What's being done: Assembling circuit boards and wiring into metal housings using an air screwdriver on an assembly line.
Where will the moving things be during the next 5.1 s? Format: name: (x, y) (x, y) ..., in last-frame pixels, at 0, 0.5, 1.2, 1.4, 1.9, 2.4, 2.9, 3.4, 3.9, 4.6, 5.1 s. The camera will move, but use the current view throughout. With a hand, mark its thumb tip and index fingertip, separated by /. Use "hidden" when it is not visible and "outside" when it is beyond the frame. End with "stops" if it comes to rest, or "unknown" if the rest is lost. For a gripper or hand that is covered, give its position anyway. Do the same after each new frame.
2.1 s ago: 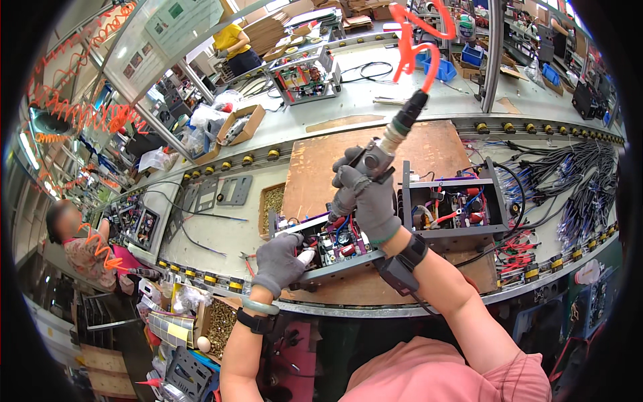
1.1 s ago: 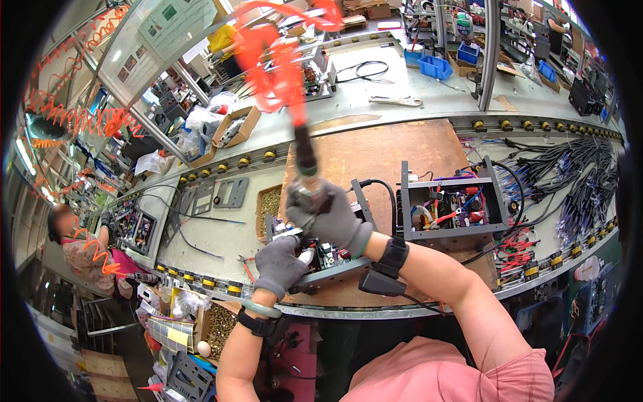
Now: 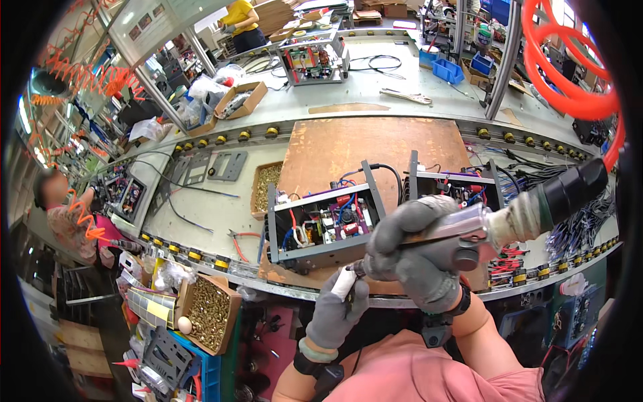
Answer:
air screwdriver with orange coiled hose: (467, 233) (482, 255) (511, 227) (498, 231) (498, 232) (462, 208) (379, 211) (306, 220) (487, 229) (569, 267) (567, 257)
left hand: (345, 275)/(362, 270) (338, 272)/(361, 271) (297, 226)/(285, 221) (304, 224)/(294, 222) (297, 231)/(287, 226) (308, 249)/(306, 251) (312, 250)/(308, 250) (318, 254)/(322, 239) (330, 272)/(350, 268) (444, 261)/(452, 258) (448, 252)/(459, 254)
right hand: (394, 272)/(394, 221) (433, 289)/(437, 232) (481, 229)/(487, 186) (463, 239)/(469, 191) (461, 240)/(464, 197) (419, 222)/(428, 181) (325, 230)/(323, 214) (287, 244)/(284, 220) (425, 267)/(430, 211) (545, 278)/(553, 239) (548, 278)/(549, 235)

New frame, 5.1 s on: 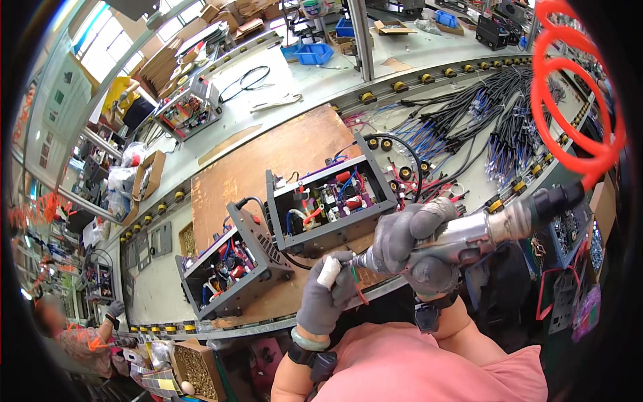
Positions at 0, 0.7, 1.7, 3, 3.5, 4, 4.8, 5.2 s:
air screwdriver with orange coiled hose: (464, 239) (455, 186) (450, 174) (292, 149) (287, 148) (291, 147) (356, 137) (426, 226)
left hand: (332, 261)/(349, 256) (322, 247)/(337, 242) (312, 215)/(309, 205) (315, 208)/(303, 212) (316, 206)/(304, 211) (258, 210)/(259, 193) (324, 267)/(341, 258) (309, 272)/(327, 261)
right hand: (432, 280)/(419, 221) (436, 201)/(428, 162) (415, 179)/(412, 150) (274, 167)/(283, 152) (273, 171)/(278, 155) (278, 170)/(282, 155) (290, 182)/(292, 148) (378, 259)/(372, 199)

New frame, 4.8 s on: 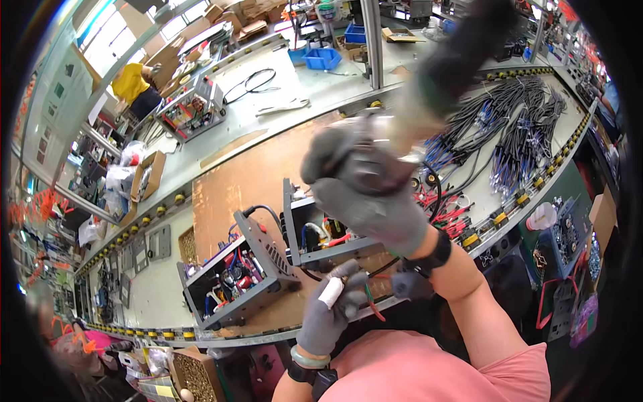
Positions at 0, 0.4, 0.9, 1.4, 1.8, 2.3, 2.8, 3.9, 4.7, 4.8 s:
air screwdriver with orange coiled hose: (382, 151) (455, 246) (491, 240) (510, 231) (489, 208) (411, 206) (353, 209) (324, 295) stops
grey metal housing with wiring: (327, 226) (327, 226) (327, 226) (347, 218) (341, 218) (339, 219) (332, 226) (345, 217) stops
blue tray of screws: hidden hidden hidden hidden hidden hidden hidden (213, 304) (210, 291) (210, 291)
left hand: (335, 279)/(351, 270) (319, 285)/(338, 274) (336, 279)/(349, 273) (336, 227)/(333, 220) (327, 249)/(319, 247) (331, 250)/(329, 245) (339, 241)/(338, 223) (210, 314)/(208, 307) (216, 305)/(215, 301) (216, 305)/(215, 302)
right hand: (311, 196)/(313, 160) (407, 279)/(401, 217) (461, 270)/(460, 218) (483, 239)/(488, 196) (454, 216)/(460, 179) (357, 224)/(363, 202) (318, 240)/(314, 208) (307, 313)/(299, 300) (311, 315)/(305, 297) (309, 315)/(303, 296)

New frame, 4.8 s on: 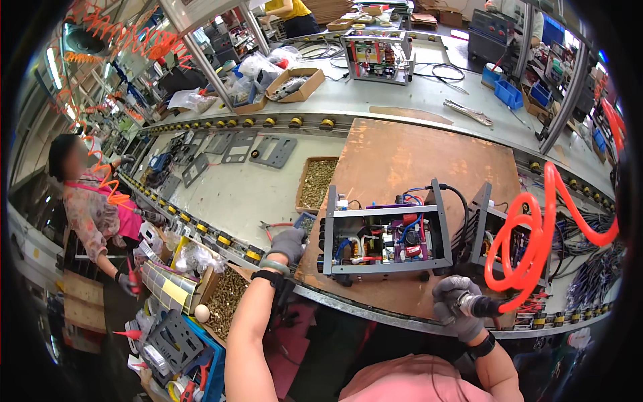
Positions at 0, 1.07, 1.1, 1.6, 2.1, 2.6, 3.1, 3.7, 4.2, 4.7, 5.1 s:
air screwdriver with orange coiled hose: (462, 303) (519, 245) (516, 247) (502, 275) (431, 175) (335, 135) (301, 141) (473, 159) (580, 257) (587, 270) (582, 284)
blue tray of screws: (303, 226) (299, 239) stops
left hand: (303, 243)/(302, 239) (303, 264)/(318, 260) (308, 266)/(324, 262) (341, 267)/(362, 267) (360, 274)/(369, 279) (335, 239)/(326, 239) (333, 239)/(325, 240) (346, 254)/(347, 252) (434, 264)/(444, 259) (452, 266)/(463, 263) (455, 259)/(470, 269)
right hand: (431, 311)/(441, 291) (451, 294)/(456, 214) (453, 293)/(458, 213) (432, 313)/(440, 241) (366, 187)/(372, 154) (301, 155)/(312, 146) (281, 161)/(291, 149) (365, 206)/(363, 152) (546, 270)/(555, 217) (562, 278)/(571, 236) (556, 298)/(565, 250)

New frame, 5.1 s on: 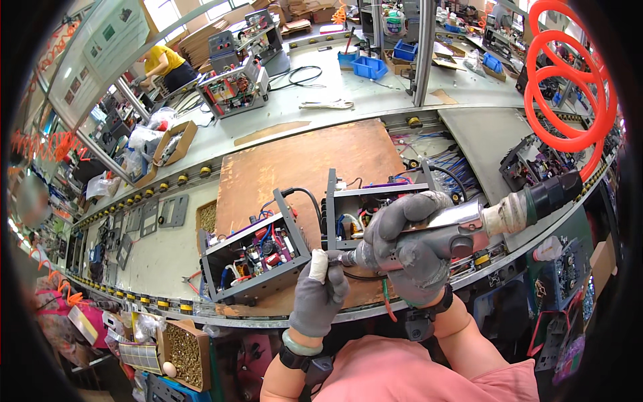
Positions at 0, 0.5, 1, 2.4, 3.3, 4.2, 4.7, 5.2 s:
air screwdriver with orange coiled hose: (454, 231) (472, 205) (444, 202) (328, 118) (287, 111) (168, 203) (147, 220) (148, 222)
grey metal housing with wiring: (254, 254) (254, 254) (254, 254) (254, 254) (254, 254) (266, 256) stops
grey metal housing with wiring: (374, 206) (374, 206) (374, 206) (379, 213) (394, 224) (388, 213) stops
left hand: (314, 252)/(336, 256) (327, 245)/(346, 261) (324, 233)/(344, 253) (340, 227)/(319, 202) (339, 230)/(323, 205) (230, 270)/(219, 262) (230, 268)/(218, 266) (229, 270)/(215, 262)
right hand: (406, 263)/(405, 205) (413, 274)/(414, 217) (403, 250)/(414, 200) (299, 139)/(305, 128) (241, 153)/(238, 118) (160, 226)/(162, 211) (156, 252)/(153, 239) (150, 246)/(153, 232)

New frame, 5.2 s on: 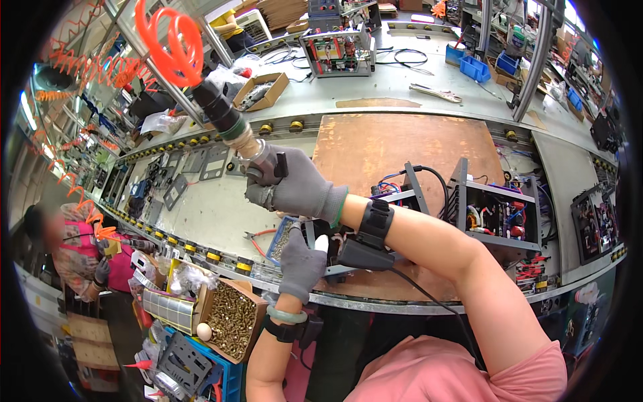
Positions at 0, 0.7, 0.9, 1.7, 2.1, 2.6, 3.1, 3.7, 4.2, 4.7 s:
air screwdriver with orange coiled hose: (261, 161) (437, 38) (612, 226) hidden (585, 296) (593, 288) stops
grey metal housing with wiring: (362, 226) (368, 228) (367, 228) (348, 226) (348, 226) (348, 226) (341, 221) (198, 199) (181, 179) hidden
grey metal housing with wiring: (495, 214) (495, 214) (495, 214) (495, 214) (495, 214) (495, 214) (466, 202) (285, 190) (218, 189) hidden
brown wooden pallet board: (404, 191) (404, 191) (404, 191) (404, 191) (404, 191) (404, 191) (407, 179) (280, 173) (274, 160) (274, 160)
red and green handled cutters: (479, 291) (479, 291) (479, 291) (514, 295) (525, 255) (531, 256) (527, 246) (561, 233) (522, 230) (520, 309)
grey pallet board: (573, 196) (573, 196) (573, 196) (573, 196) (573, 196) (573, 196) (573, 196) (573, 198) (547, 204) (480, 208)
open chassis with purple circuit board: (591, 223) (591, 223) (591, 223) (591, 223) (591, 223) (591, 223) (591, 223) (597, 225) (565, 225) (428, 218)
open chassis with purple circuit board: (608, 213) (608, 213) (608, 213) (608, 213) (608, 213) (608, 213) (608, 213) hidden (615, 207) (552, 214)
left hand: (324, 237)/(306, 225) (321, 231)/(314, 202) (318, 233)/(310, 209) (494, 313)/(501, 304) (522, 264)/(519, 254) (523, 253)/(516, 250) (480, 244)/(480, 237) (323, 237)/(320, 228) (398, 201)/(398, 186) (414, 200)/(417, 183)
right hand: (247, 192)/(254, 175) (401, 93)/(397, 66) (563, 228)/(570, 191) (578, 291)/(582, 288) (559, 292)/(563, 290) (530, 279)/(536, 261) (523, 249)/(525, 241) (557, 240)/(558, 233) (513, 243)/(513, 240) (519, 310)/(516, 309)

